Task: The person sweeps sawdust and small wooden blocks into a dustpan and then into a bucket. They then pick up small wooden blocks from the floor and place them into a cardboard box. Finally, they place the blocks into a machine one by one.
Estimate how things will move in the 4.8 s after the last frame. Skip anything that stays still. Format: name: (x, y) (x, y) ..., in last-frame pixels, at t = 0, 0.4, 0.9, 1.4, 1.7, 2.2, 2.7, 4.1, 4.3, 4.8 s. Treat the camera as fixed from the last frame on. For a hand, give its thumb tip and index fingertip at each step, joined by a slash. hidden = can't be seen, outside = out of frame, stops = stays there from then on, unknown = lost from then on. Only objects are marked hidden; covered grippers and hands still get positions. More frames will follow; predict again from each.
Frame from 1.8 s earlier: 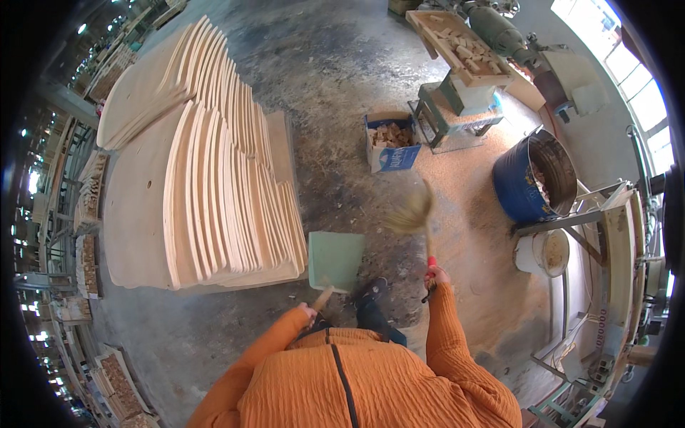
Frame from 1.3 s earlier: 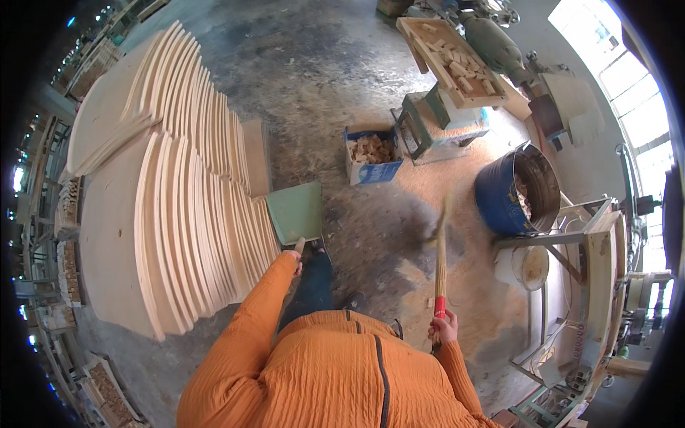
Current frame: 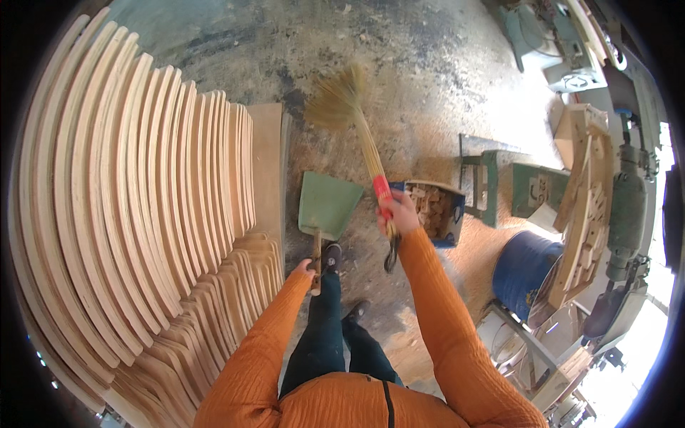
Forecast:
straw broom with red grip: (366, 144) (305, 109) (420, 114) (457, 164) (470, 231) (478, 330) (407, 189) (480, 324) (487, 315) (512, 277)
blue cardboard box of wooden blocks: (431, 212) (431, 212) (431, 212) (419, 213) (406, 235) (373, 273) (363, 293) (438, 197) stops
left hand: (314, 270)/(310, 262) (343, 256)/(334, 250) (401, 219)/(381, 218) (402, 229)/(392, 231) (391, 248)/(384, 252) (349, 289)/(340, 289) (354, 309)/(344, 305) (422, 231)/(414, 227) (353, 256)/(350, 236) (355, 277)/(346, 260)
right hand: (380, 203)/(384, 192) (334, 165)/(336, 149) (430, 153)/(427, 148) (463, 216)/(460, 211) (466, 286)/(463, 282) (469, 406)/(474, 392) (424, 244)/(417, 242) (430, 411)/(445, 402) outside/(451, 421) (468, 360)/(483, 347)

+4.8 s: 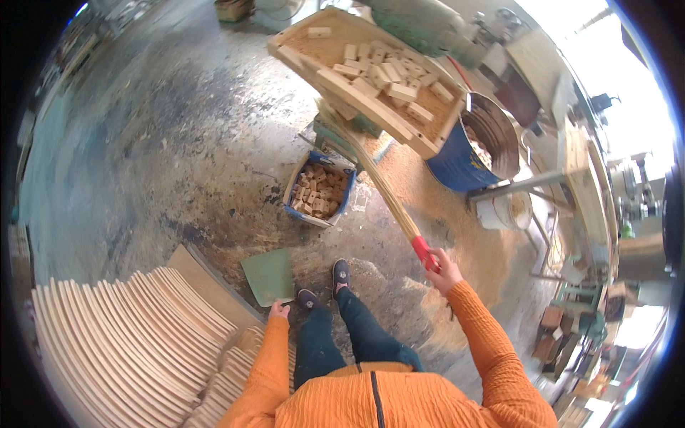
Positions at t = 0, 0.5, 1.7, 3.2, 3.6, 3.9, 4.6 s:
straw broom with red grip: (380, 187) (473, 237) (456, 176) (480, 192) (497, 266) (514, 291) (466, 294)
left hand: (291, 302)/(280, 297) (275, 298)/(270, 296) (352, 258)/(347, 255) (352, 254)/(347, 250) (423, 263)/(417, 259) (426, 261)/(421, 257) (356, 319)/(351, 313)
right hand: (427, 276)/(430, 254) (467, 329)/(474, 312) (451, 203)/(450, 205) (468, 242)/(469, 237) (486, 286)/(488, 286) (494, 301)/(497, 304) (456, 320)/(457, 318)

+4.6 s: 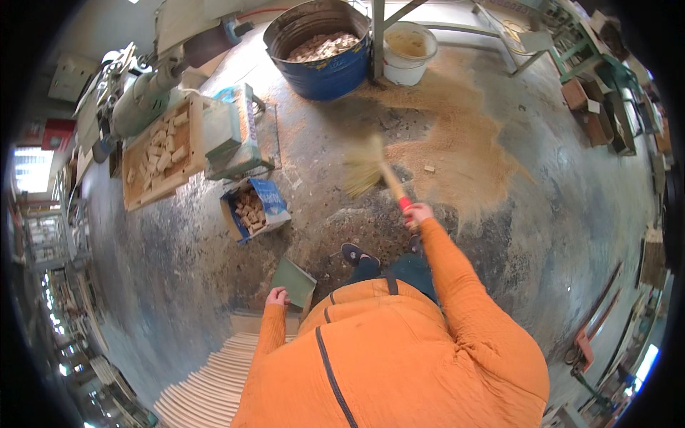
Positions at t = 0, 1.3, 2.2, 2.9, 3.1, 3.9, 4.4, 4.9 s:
straw broom with red grip: (391, 180) (444, 198) (242, 300) (431, 178) (442, 160) (450, 92) (427, 87) (451, 101)
green dustpan with wooden handle: (294, 285) (294, 285) (294, 285) (332, 263) (333, 233) (338, 150) (345, 139) (333, 163)
left hand: (288, 288)/(288, 284) (333, 336)/(330, 336) (308, 315)/(313, 320) (335, 291)/(334, 296) (338, 255)/(334, 267) (327, 145)/(326, 152) (330, 134)/(327, 138) (357, 89)/(349, 82)
right hand: (404, 211)/(406, 207) (479, 238)/(478, 221) (279, 302)/(272, 290) (451, 227)/(456, 213) (471, 220)/(474, 206) (455, 121)/(462, 120) (458, 119)/(460, 120) (478, 138)/(479, 137)

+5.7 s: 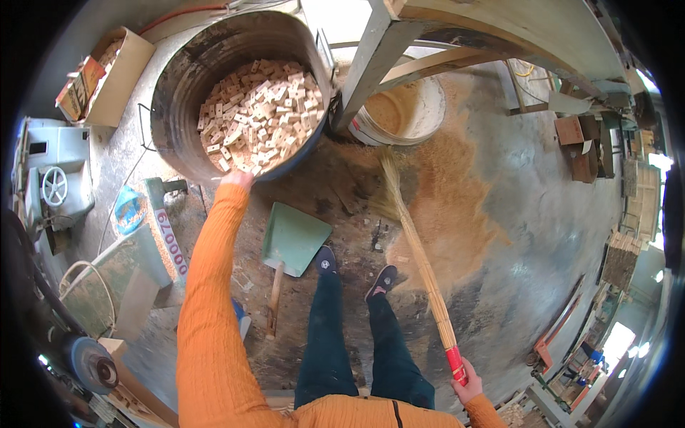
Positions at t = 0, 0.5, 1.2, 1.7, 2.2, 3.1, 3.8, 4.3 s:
straw broom with red grip: (417, 251) (383, 227) (225, 49) (240, 40) (286, 13) (205, 23) (213, 54) (251, 63)
blue metal barrel of wooden blocks: (244, 103) (246, 177) (254, 174) (243, 181) stops
left hand: (254, 179)/(251, 176) (242, 270)/(242, 268) (277, 276)/(262, 260) (290, 360)/(286, 357) (312, 356)/(312, 350) (298, 379)/(299, 374) (272, 370)/(273, 362) (293, 387)/(294, 380)
right hand: (452, 383)/(464, 361) (441, 383)/(452, 358) (283, 56)/(273, 45) (310, 14)/(293, 14) (294, 44)/(299, 45) (216, 61)/(220, 57) (206, 113)/(225, 93) (233, 123)/(248, 105)

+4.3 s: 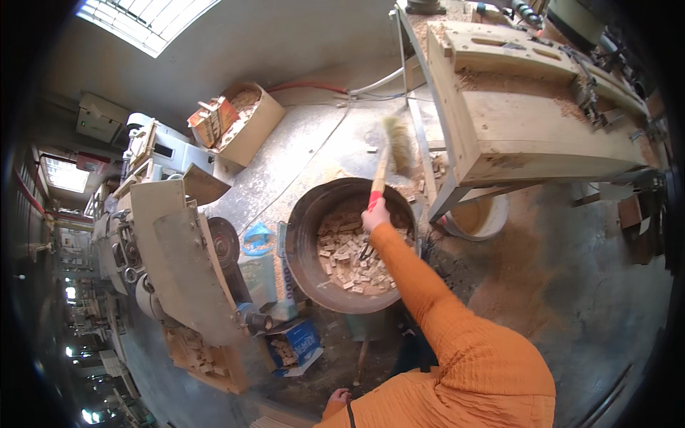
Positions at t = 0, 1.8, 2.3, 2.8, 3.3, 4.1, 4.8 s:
straw broom with red grip: (382, 171) (431, 222) (443, 205) (446, 201) (474, 291) (467, 292) (463, 316)
blue metal barrel of wooden blocks: (350, 246) (350, 246) (350, 246) (350, 246) (350, 246) (356, 240) (370, 205)
left hand: (349, 390)/(351, 386) (332, 372)/(335, 367) (391, 332)/(390, 337) (383, 327)/(381, 329) (369, 318)/(365, 322) (351, 301)/(353, 299) (387, 265)/(389, 267)
right hand: (367, 210)/(377, 199) (426, 286)/(436, 273) (457, 240)/(455, 243) (453, 227)/(450, 231) (492, 355)/(495, 346) (493, 378)/(502, 364) (475, 392)/(482, 384)

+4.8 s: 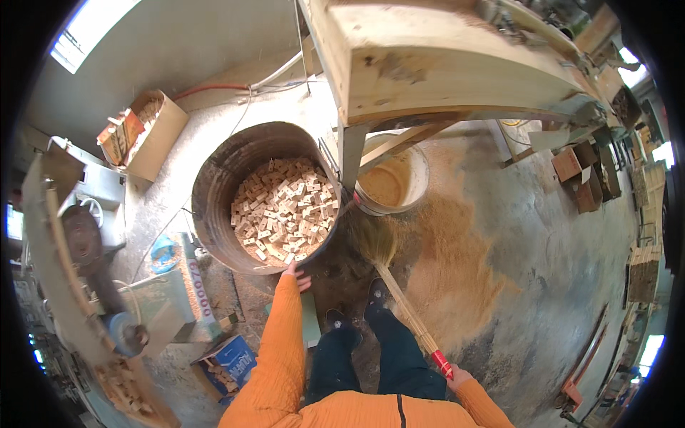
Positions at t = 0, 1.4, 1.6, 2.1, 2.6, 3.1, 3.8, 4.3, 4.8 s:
straw broom with red grip: (401, 300) (410, 360) (423, 369) (464, 377) (516, 288) (503, 199) (408, 151) (405, 171) (464, 198)
white plastic bucket: (390, 177) (390, 177) (390, 177) (390, 177) (390, 177) (397, 175) (385, 251) (355, 287) (353, 300)
left hand: (294, 259)/(299, 262) (275, 418)/(275, 411) (290, 427)/(288, 419) (306, 399)/(306, 390) (420, 312)/(415, 309) (391, 208)/(388, 219) (346, 274)/(341, 270) (350, 335)/(345, 335) (386, 357)/(375, 355)
right hand: (445, 378)/(451, 367) (444, 390)/(451, 389) (444, 400)/(450, 398) outside/(480, 427) (520, 373)/(522, 359) (500, 249)/(506, 235) (419, 190)/(421, 175) (444, 193)/(432, 179) (504, 210)/(497, 205)

